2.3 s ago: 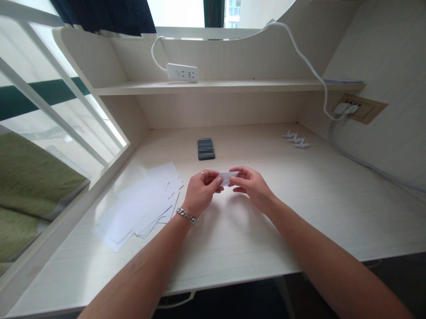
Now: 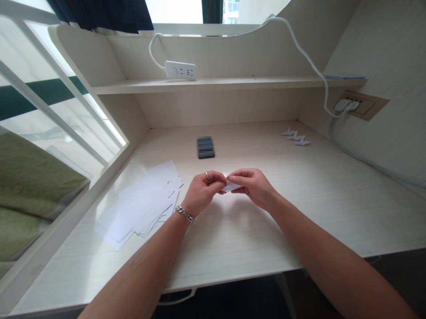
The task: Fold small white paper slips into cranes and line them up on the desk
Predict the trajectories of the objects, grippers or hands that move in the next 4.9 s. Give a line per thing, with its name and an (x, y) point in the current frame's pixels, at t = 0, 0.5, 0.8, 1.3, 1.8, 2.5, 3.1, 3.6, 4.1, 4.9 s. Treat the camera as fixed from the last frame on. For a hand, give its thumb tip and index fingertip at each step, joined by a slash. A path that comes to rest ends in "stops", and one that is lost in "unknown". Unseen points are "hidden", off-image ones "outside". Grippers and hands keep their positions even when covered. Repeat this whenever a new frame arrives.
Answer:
folded white paper: (230, 185) (228, 185) (226, 185) (225, 184) (225, 185) (226, 188) (226, 188) (228, 185) (224, 174) (222, 171)
left hand: (228, 183)/(228, 183) (226, 182)/(227, 180) (228, 180)/(226, 180) (227, 179)/(223, 177) (225, 181)/(223, 174) (227, 185)/(222, 178) (225, 184)/(221, 178) (227, 181)/(223, 179) (221, 173)/(216, 171) (223, 175)/(219, 171)
right hand: (229, 179)/(227, 179) (227, 179)/(227, 178) (226, 180)/(225, 179) (226, 180)/(228, 178) (226, 183)/(229, 179) (226, 185)/(225, 177) (229, 185)/(229, 178) (231, 181)/(230, 174) (226, 177)/(235, 163) (226, 175)/(224, 170)

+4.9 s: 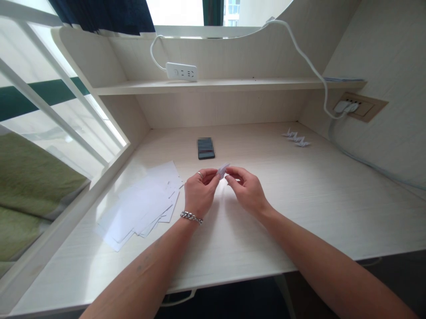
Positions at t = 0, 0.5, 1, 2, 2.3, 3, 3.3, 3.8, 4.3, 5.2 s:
folded white paper: (222, 172) (227, 181) (227, 186) (227, 187) (225, 185) (225, 184) (226, 185) (227, 186) (228, 187) (228, 191)
left hand: (224, 176)/(219, 172) (224, 180)/(221, 172) (229, 184)/(227, 181) (229, 186)/(225, 182) (223, 180)/(223, 176) (226, 180)/(222, 176) (226, 180)/(221, 176) (227, 183)/(224, 177) (227, 184)/(223, 179) (228, 188)/(228, 186)
right hand: (227, 177)/(224, 171) (229, 180)/(226, 177) (227, 184)/(225, 183) (227, 184)/(225, 182) (228, 181)/(226, 180) (227, 182)/(227, 177) (228, 180)/(227, 176) (229, 182)/(227, 177) (230, 182)/(227, 176) (230, 187)/(228, 184)

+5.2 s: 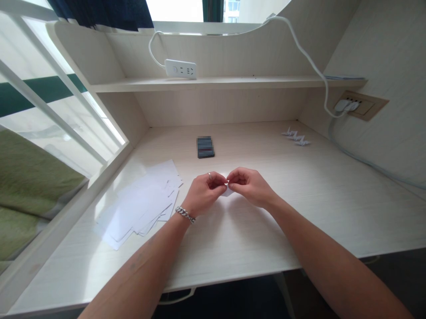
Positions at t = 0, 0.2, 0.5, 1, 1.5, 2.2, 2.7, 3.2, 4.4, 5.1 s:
folded white paper: (228, 190) (227, 190) (229, 185) (227, 176) (226, 178) (225, 180) (226, 184) stops
left hand: (227, 187)/(228, 184) (224, 188)/(227, 182) (225, 184)/(226, 179) (233, 184)/(228, 181) (225, 175)/(222, 177) (229, 181)/(226, 180) (229, 183)/(227, 182) (228, 184)/(227, 181) (227, 182)/(224, 176) (224, 182)/(223, 178)
right hand: (230, 186)/(228, 182) (233, 185)/(231, 181) (233, 182)/(232, 179) (231, 172)/(231, 176) (227, 182)/(227, 186) (227, 179)/(227, 180) (227, 183)/(226, 182) stops

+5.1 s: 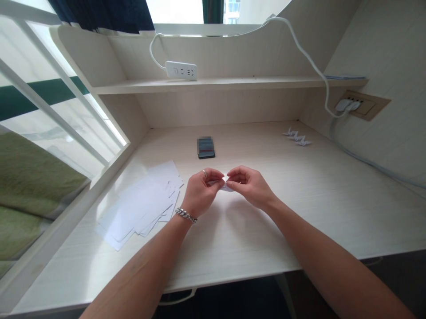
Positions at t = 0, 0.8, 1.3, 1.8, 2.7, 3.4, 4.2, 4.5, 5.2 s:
folded white paper: (225, 185) (227, 187) (227, 178) (226, 181) (226, 175) stops
left hand: (224, 183)/(223, 178) (226, 185)/(225, 182) (223, 178)/(220, 169) (227, 181)/(221, 168) (227, 179)/(221, 176) stops
right hand: (228, 184)/(227, 177) (229, 184)/(227, 183) (231, 175)/(231, 179) (227, 180)/(227, 182) (228, 175)/(230, 175) (227, 177)/(228, 175) stops

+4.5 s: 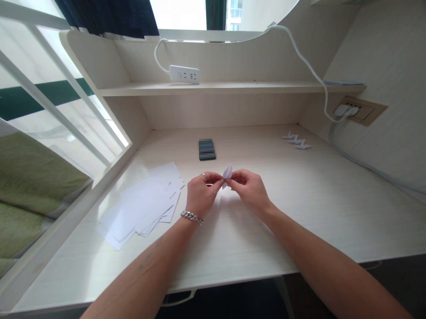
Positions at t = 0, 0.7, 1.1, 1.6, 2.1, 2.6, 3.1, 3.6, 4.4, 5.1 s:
folded white paper: (227, 176) (228, 176) (227, 176) (229, 173) (228, 173) (227, 173) (228, 172) (229, 173) stops
left hand: (227, 180)/(223, 180) (226, 179)/(223, 179) (227, 181)/(226, 181) (225, 182)/(233, 178) (227, 181)/(227, 177) (225, 183)/(226, 177) (226, 182)/(228, 176) (226, 183)/(230, 179) (230, 182)/(229, 180) (233, 180)/(230, 186)
right hand: (225, 180)/(227, 179) (226, 180)/(227, 179) (228, 179)/(226, 179) (229, 178)/(226, 173) (228, 176)/(226, 175) (228, 180)/(225, 176) (228, 180)/(226, 176) (229, 179)/(226, 176) (235, 170)/(234, 170) (232, 172)/(231, 173)

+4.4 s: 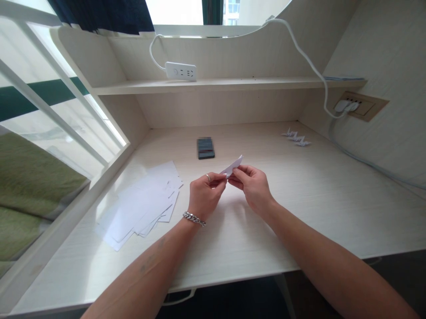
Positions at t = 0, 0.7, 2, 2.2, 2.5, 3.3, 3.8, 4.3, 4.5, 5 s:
folded white paper: (231, 168) (230, 169) (225, 171) (226, 175) (224, 180) (229, 189) (223, 179) stops
left hand: (228, 181)/(227, 178) (231, 179)/(228, 184) (229, 179)/(223, 175) (226, 176)/(225, 178) (224, 178)/(223, 177) (229, 185)/(227, 195) (228, 180)/(224, 179) (228, 180)/(222, 174) (227, 180)/(220, 175) (227, 180)/(221, 178)
right hand: (232, 168)/(232, 169) (230, 170)/(229, 171) (226, 176)/(225, 175) (225, 176)/(225, 174) (224, 178)/(223, 177) (226, 176)/(230, 178) (223, 180)/(224, 179) (226, 177)/(230, 172) (226, 177)/(229, 173) (226, 180)/(228, 176)

